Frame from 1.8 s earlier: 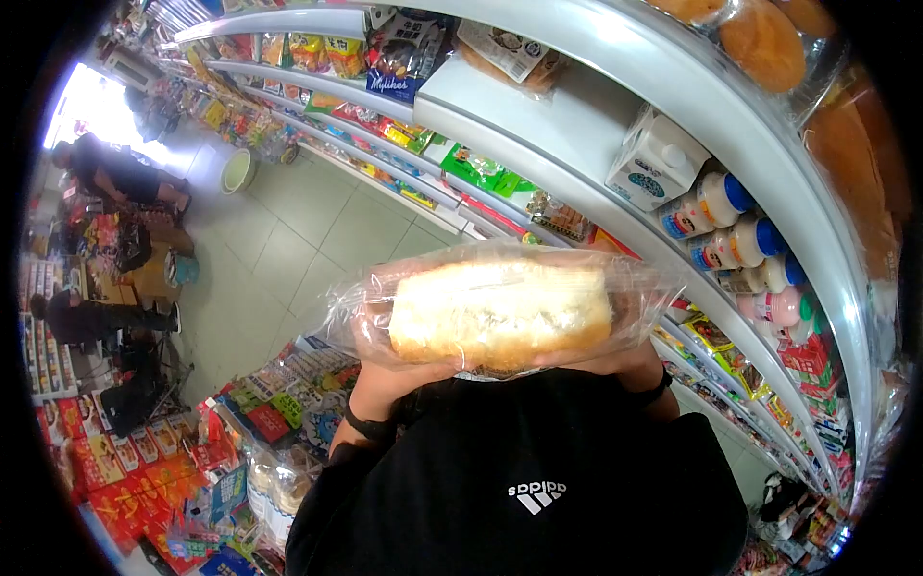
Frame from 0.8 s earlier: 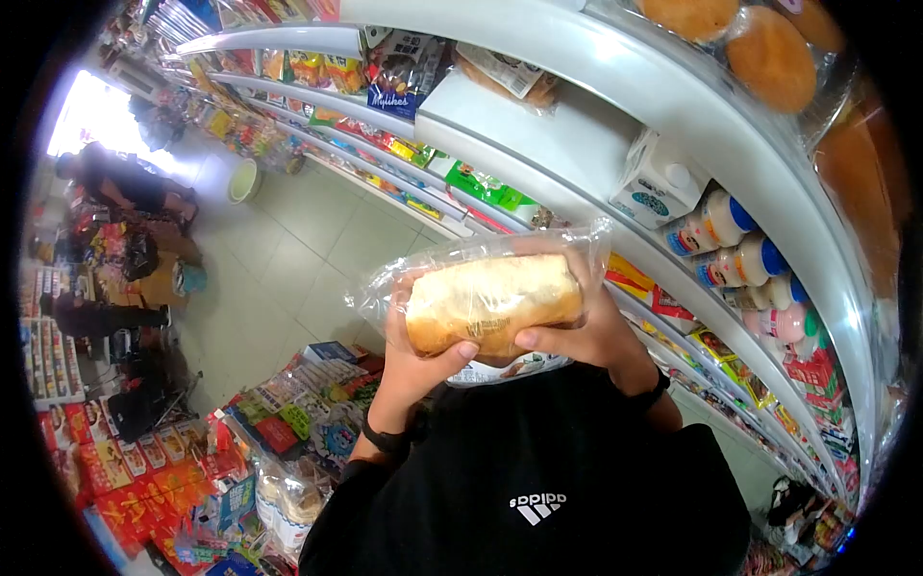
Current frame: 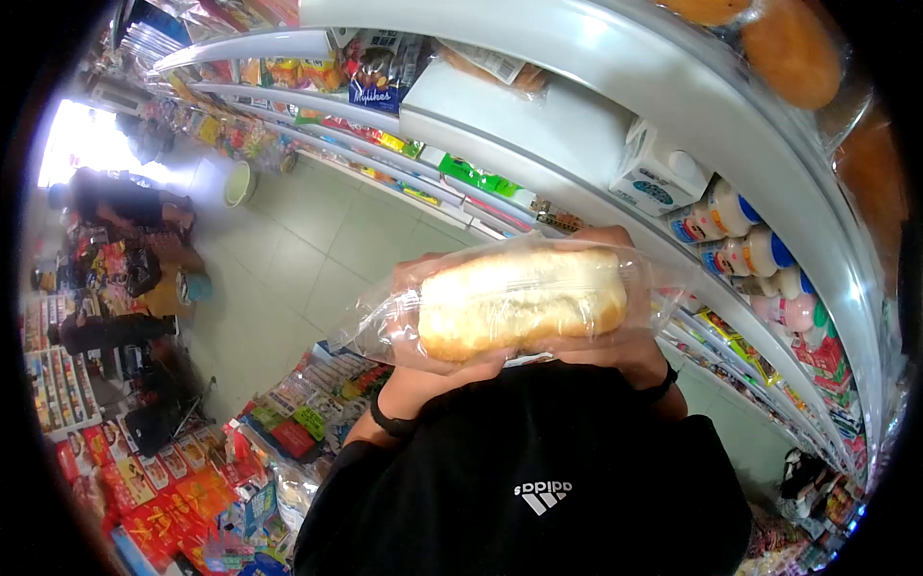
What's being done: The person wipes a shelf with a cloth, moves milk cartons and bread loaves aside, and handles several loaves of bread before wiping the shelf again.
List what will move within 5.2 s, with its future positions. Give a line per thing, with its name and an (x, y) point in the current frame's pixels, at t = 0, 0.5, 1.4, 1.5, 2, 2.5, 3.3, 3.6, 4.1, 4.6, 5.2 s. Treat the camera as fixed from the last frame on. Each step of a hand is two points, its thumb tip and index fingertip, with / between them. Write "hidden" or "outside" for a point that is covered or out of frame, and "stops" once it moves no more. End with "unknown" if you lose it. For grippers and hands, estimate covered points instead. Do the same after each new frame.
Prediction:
bagged bread loaf with coconut label: (521, 304) (532, 280) (452, 297) (425, 307) (311, 340) (290, 401) (345, 480) (366, 540) outside (449, 564) outside
left hand: (504, 351)/(472, 274) (513, 329)/(467, 239) (443, 376)/(389, 289) (414, 380)/(369, 304) (296, 412)/(264, 362) (303, 460)/(273, 454) (373, 522)/(346, 530) (391, 563)/(376, 560) outside outside (439, 571)/outside
right hand: (533, 344)/(558, 238) (543, 326)/(576, 223) (455, 325)/(442, 229) (418, 341)/(412, 244) (302, 361)/(308, 277) (277, 384)/(287, 361) (349, 458)/(337, 450) (386, 509)/(366, 501) (421, 550)/(404, 550) (446, 562)/(432, 559) (472, 557)/(460, 556)

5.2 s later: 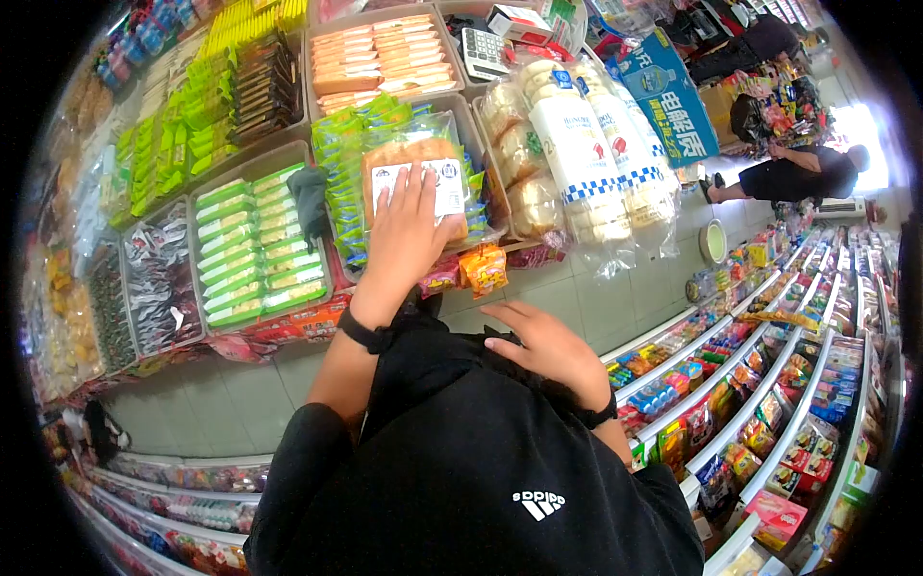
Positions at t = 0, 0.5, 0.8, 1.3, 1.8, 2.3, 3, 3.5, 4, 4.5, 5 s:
bagged bread loaf with coconut label: (691, 534) (691, 534) (691, 534) (691, 534) (691, 534) (691, 534) (688, 534) (689, 530) (698, 522) (652, 404) (666, 392)
bagged bread loaf with coconut label: hidden hidden hidden hidden hidden hidden hidden hidden hidden (723, 532) (680, 544)
left hand: (455, 213)/(430, 166) (456, 182)/(429, 143) (457, 184)/(436, 145) (538, 230)/(551, 203) (332, 177)/(315, 160) (692, 364)/(699, 357) (705, 406)/(708, 409) (705, 405)/(706, 408) (678, 402)/(679, 402) (654, 389)/(649, 373) (675, 385)/(674, 358)
right hand: (492, 339)/(488, 304) (504, 353)/(503, 321) (507, 354)/(506, 324) (534, 368)/(537, 343) (573, 382)/(577, 364) (705, 428)/(723, 439) (692, 537)/(674, 554) (688, 528)/(684, 539) (692, 539)/(687, 533) (658, 447)/(675, 439) (684, 545)/(669, 563)

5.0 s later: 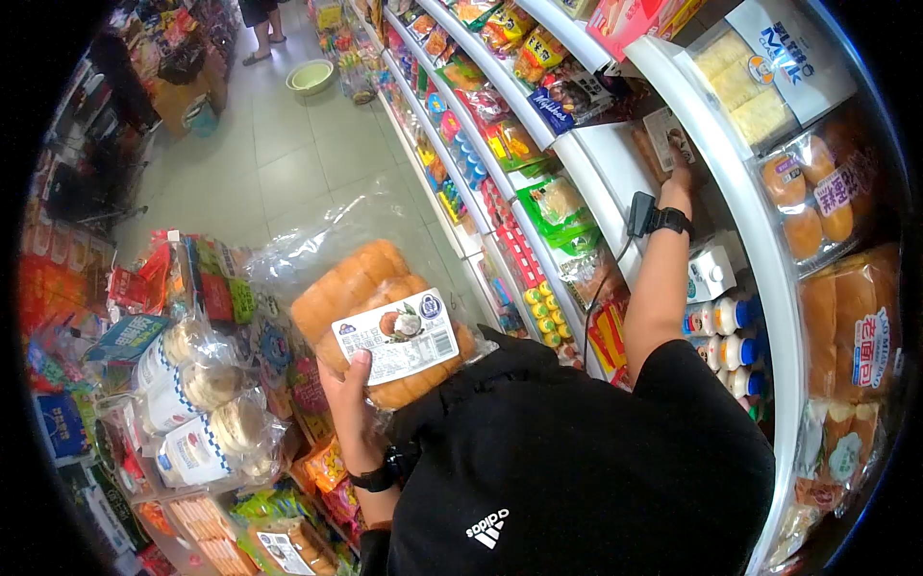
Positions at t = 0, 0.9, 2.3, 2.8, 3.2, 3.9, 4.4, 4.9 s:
bagged bread loaf with coconut label: (384, 325) (344, 326) (280, 558) (284, 565) hidden hidden hidden hidden
bagged bread loaf with coconut label: (666, 144) (643, 155) (257, 359) (220, 564) outside outside outside outside
left hand: (360, 346)/(338, 321) (321, 347)/(303, 323) outside outside outside outside outside outside
right hand: (668, 138)/(692, 151) (671, 164)/(666, 159) (311, 363)/(289, 344) (232, 550)/(196, 542) outside/(248, 566) (255, 562)/(233, 557) (307, 484)/(303, 484) (297, 480)/(291, 480)

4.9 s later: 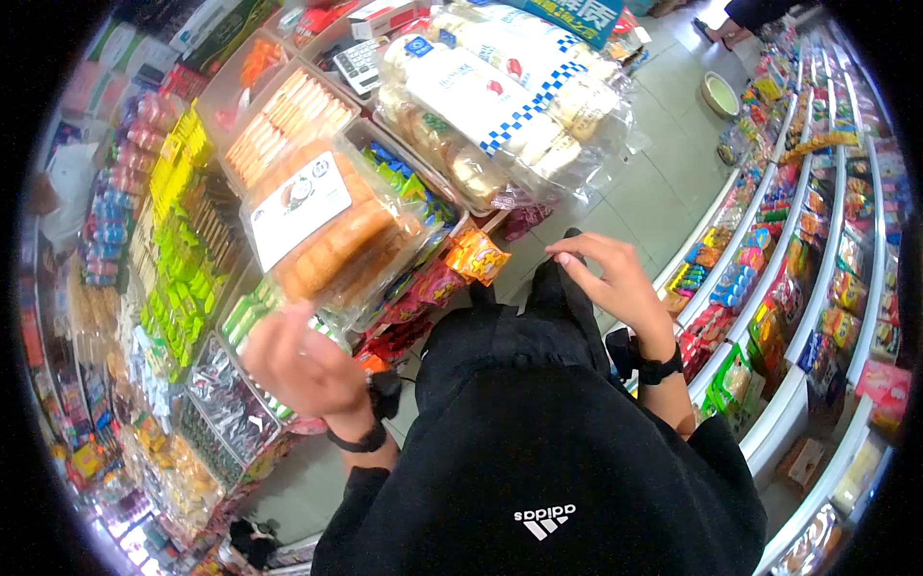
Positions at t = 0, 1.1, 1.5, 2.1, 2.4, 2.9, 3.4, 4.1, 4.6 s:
bagged bread loaf with cheese label: (802, 461) (802, 461) (796, 466) (788, 472) (784, 475) (766, 488) (758, 490) (810, 362) (811, 327)
left hand: (308, 315)/(302, 294) (690, 303)/(680, 306) (769, 329)/(770, 327) (797, 364)/(800, 365) (813, 321)/(816, 321) (817, 283)/(822, 282) (812, 307)/(818, 308) (817, 337)/(803, 352) (814, 313)/(803, 314)
right hand: (562, 254)/(553, 244) (685, 345)/(684, 334) (759, 360)/(757, 347) (797, 427)/(802, 434) (786, 473)/(788, 485) (760, 491)/(770, 492) (755, 499)/(754, 504) (800, 389)/(788, 398) (805, 349)/(796, 356)

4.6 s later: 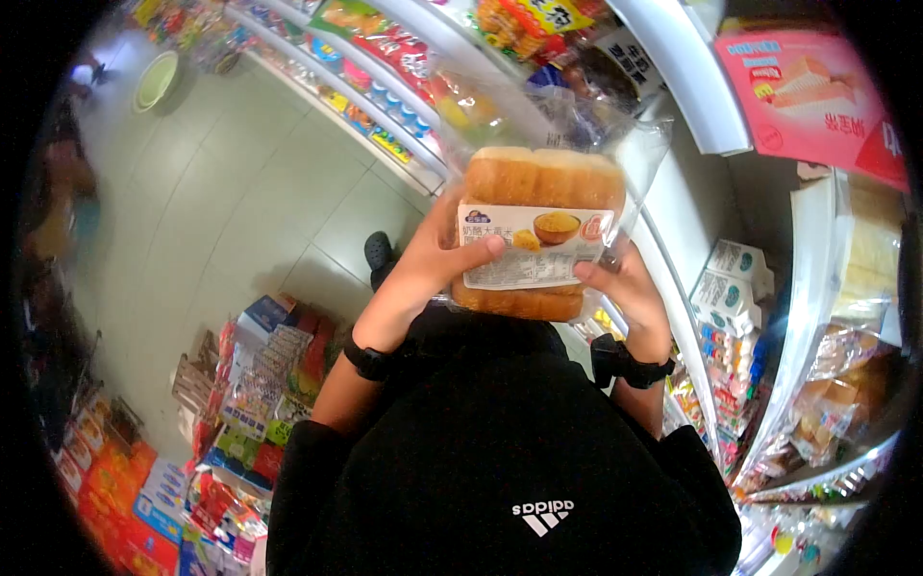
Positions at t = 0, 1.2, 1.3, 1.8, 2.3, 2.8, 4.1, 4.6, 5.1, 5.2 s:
bagged bread loaf with cheese label: (534, 235) (421, 438) (429, 475) (475, 564) outside (506, 554) hidden hidden hidden hidden
gray and blue cleaning cloth: hidden hidden hidden hidden hidden (477, 556) (587, 395) (637, 339) (537, 246) (577, 302)
left hand: (502, 236)/(490, 183) (415, 456)/(386, 438) (430, 495)/(399, 480) (499, 575)/(472, 572) (541, 571)/(536, 570) (507, 558)/(514, 573) (620, 458)/(609, 461) (630, 273)/(628, 277) (616, 313)/(619, 298) (621, 313)/(615, 303)
right hand: (574, 264)/(572, 217) (436, 405)/(399, 373) (442, 447)/(399, 421) (489, 558)/(438, 552) outside (529, 563)/(516, 565) (630, 442)/(632, 431) (727, 344)/(733, 337) (597, 322)/(621, 265) (603, 326)/(613, 285)

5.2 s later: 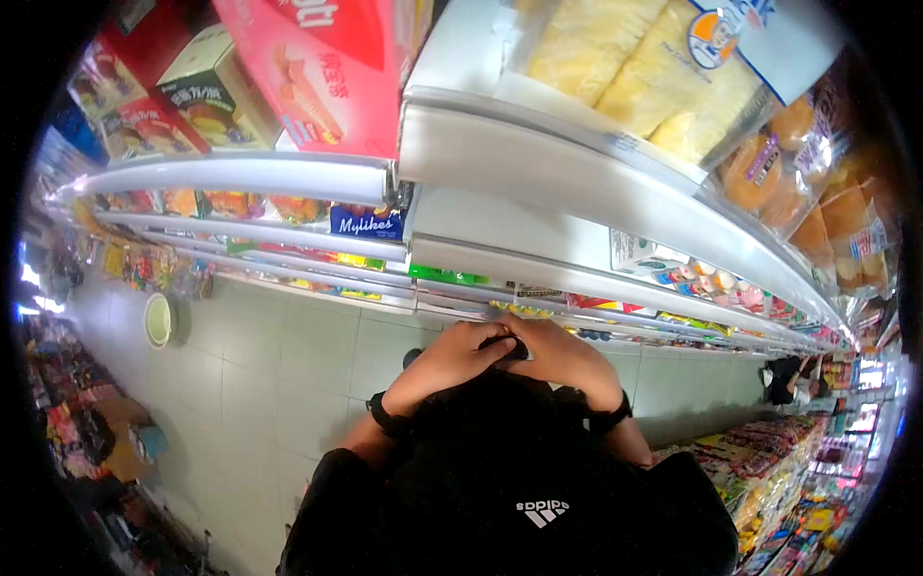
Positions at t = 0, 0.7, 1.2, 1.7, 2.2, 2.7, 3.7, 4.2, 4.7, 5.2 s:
gray and blue cleaning cloth: (500, 347) (499, 340) (513, 340) (517, 363) (541, 340) (595, 308) (479, 156) (496, 218) (472, 183) (558, 183)
left hand: (509, 342)/(507, 335) (514, 311)/(504, 321) (541, 346)/(539, 328) (543, 314)/(537, 315) (543, 306)/(532, 309) (616, 388)/(628, 362) (415, 288)/(413, 251) (425, 243)/(434, 216) (450, 272)/(462, 240) (445, 270)/(457, 242)
right hand: (508, 360)/(497, 321) (517, 370)/(517, 350) (560, 367)/(564, 302) (567, 425)/(573, 406) (595, 374)/(600, 379) (606, 330)/(594, 305) (449, 183)/(461, 139) (472, 259)/(489, 230) (453, 219)/(459, 196) (530, 188)/(538, 190)

